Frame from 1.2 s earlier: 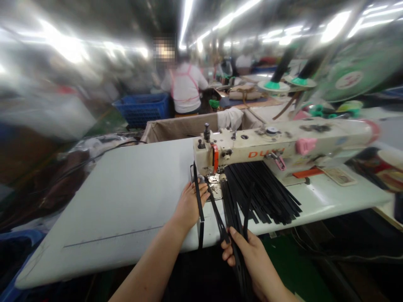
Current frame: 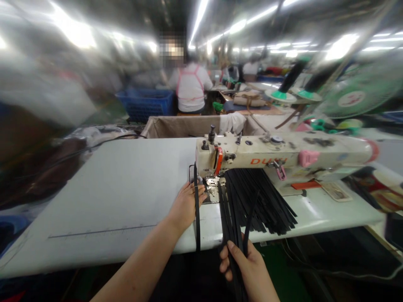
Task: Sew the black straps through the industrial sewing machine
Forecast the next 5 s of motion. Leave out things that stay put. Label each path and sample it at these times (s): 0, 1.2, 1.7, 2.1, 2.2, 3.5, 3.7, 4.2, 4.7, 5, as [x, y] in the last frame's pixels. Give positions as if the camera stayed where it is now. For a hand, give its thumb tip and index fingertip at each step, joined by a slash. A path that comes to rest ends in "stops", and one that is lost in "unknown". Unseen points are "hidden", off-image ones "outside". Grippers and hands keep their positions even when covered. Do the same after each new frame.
bundle of black straps: [234, 241] [228, 240] [225, 238] [224, 238] [224, 238] [234, 245] [235, 244] [232, 241] [231, 239] [228, 235]
black strap: hidden [211, 212] [211, 211] [210, 210] [210, 210] [207, 196] [205, 186] hidden hidden hidden
black strap: hidden hidden hidden hidden hidden [218, 225] [217, 224] [216, 220] [213, 217] [211, 212]
right hand: [226, 236]/[227, 245] [218, 237]/[220, 238] [216, 234]/[219, 236] [216, 234]/[219, 236] [216, 234]/[219, 236] [227, 242]/[225, 248] [225, 242]/[226, 245] [223, 242]/[224, 238] [219, 236]/[223, 239] [216, 230]/[220, 232]

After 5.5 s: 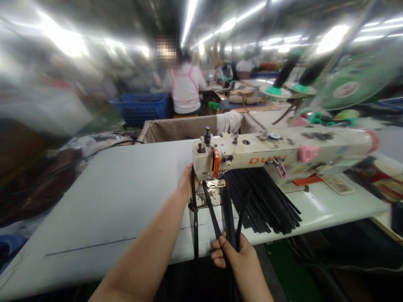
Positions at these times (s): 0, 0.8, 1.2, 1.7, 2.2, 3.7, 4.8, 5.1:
bundle of black straps: [231, 236] [234, 240] [239, 245] [239, 250] [239, 247] [229, 236] [236, 243] [238, 248]
black strap: [212, 213] [213, 215] [212, 215] [209, 202] [205, 186] hidden hidden hidden
black strap: hidden hidden hidden hidden [224, 227] [211, 213] [212, 218] [211, 211]
left hand: [202, 171]/[204, 168] [202, 190]/[206, 188] [204, 197]/[207, 191] [204, 197]/[207, 192] [205, 197]/[208, 192] [202, 172]/[204, 170] [204, 197]/[207, 192] [203, 196]/[208, 191]
right hand: [217, 230]/[222, 234] [221, 236]/[225, 238] [230, 240]/[226, 240] [233, 248]/[230, 252] [229, 248]/[231, 249] [215, 229]/[220, 232] [229, 240]/[223, 247] [229, 247]/[225, 246]

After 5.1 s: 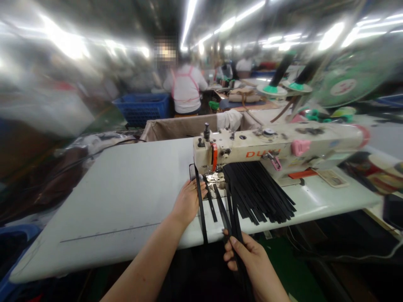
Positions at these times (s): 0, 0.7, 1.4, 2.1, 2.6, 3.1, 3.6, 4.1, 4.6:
bundle of black straps: [236, 234] [236, 234] [234, 233] [229, 227] [227, 224] [229, 225] [232, 228] [236, 233] [235, 232]
black strap: [211, 203] [205, 181] hidden hidden hidden hidden hidden hidden hidden
black strap: [223, 214] [219, 215] [218, 213] [213, 206] [212, 204] [212, 204] [213, 207] [210, 196] [206, 183]
right hand: [228, 233]/[224, 233] [226, 233]/[225, 235] [223, 231]/[223, 232] [217, 221]/[219, 222] [215, 217]/[219, 220] [216, 218]/[219, 221] [231, 227]/[223, 234] [228, 231]/[225, 234] [227, 230]/[225, 229]

